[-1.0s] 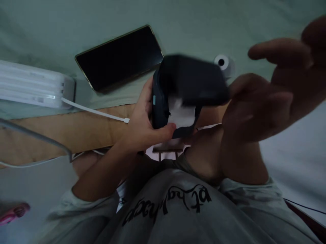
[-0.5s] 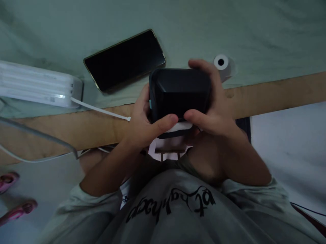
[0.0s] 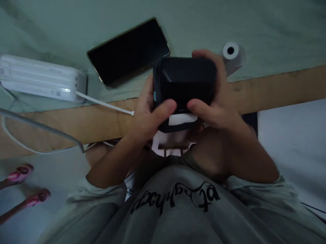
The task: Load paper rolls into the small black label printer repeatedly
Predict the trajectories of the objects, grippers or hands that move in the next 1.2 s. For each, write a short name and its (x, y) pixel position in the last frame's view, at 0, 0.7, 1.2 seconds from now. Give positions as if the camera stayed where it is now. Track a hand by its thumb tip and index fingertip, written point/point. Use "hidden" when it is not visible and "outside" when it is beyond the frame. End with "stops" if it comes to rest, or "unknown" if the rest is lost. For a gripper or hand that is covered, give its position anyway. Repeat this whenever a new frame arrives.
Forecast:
white paper roll with wide core: (182, 119) (179, 114) (192, 95)
left hand: (161, 87)/(171, 71) (153, 76)/(170, 80) (178, 90)/(186, 74)
right hand: (186, 107)/(189, 56) (188, 118)/(216, 41) (218, 70)/(203, 62)

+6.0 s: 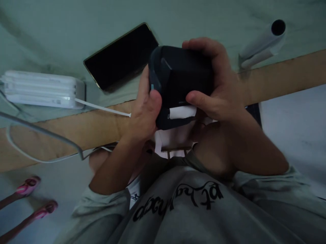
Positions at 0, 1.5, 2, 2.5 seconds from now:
white paper roll with narrow core: (182, 113) (181, 102) (224, 81) (223, 59)
right hand: (186, 100)/(184, 46) (181, 89)/(179, 80) (238, 68)/(217, 48) (209, 73)/(216, 50)

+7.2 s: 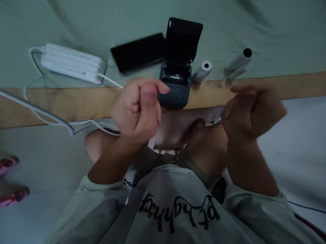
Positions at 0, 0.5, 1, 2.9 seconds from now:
white paper roll with narrow core: (203, 71) (203, 71) (210, 48) hidden
right hand: (248, 87)/(227, 90) (207, 66)/(214, 58) (204, 61)/(215, 30) (194, 63)/(198, 43)

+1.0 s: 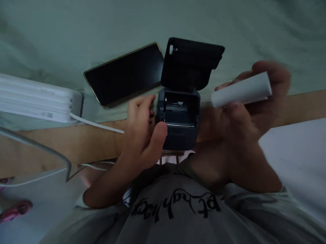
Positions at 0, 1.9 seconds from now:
right hand: (228, 105)/(254, 65) (217, 118)/(228, 91)

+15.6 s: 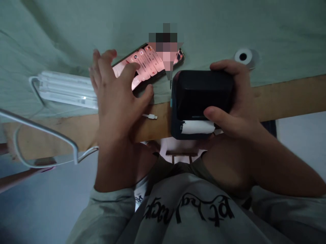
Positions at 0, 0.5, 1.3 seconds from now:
smartphone: (148, 66) (153, 71) (152, 76)
left hand: (146, 94)/(141, 70) (153, 105)/(135, 72) (144, 95)/(133, 74)

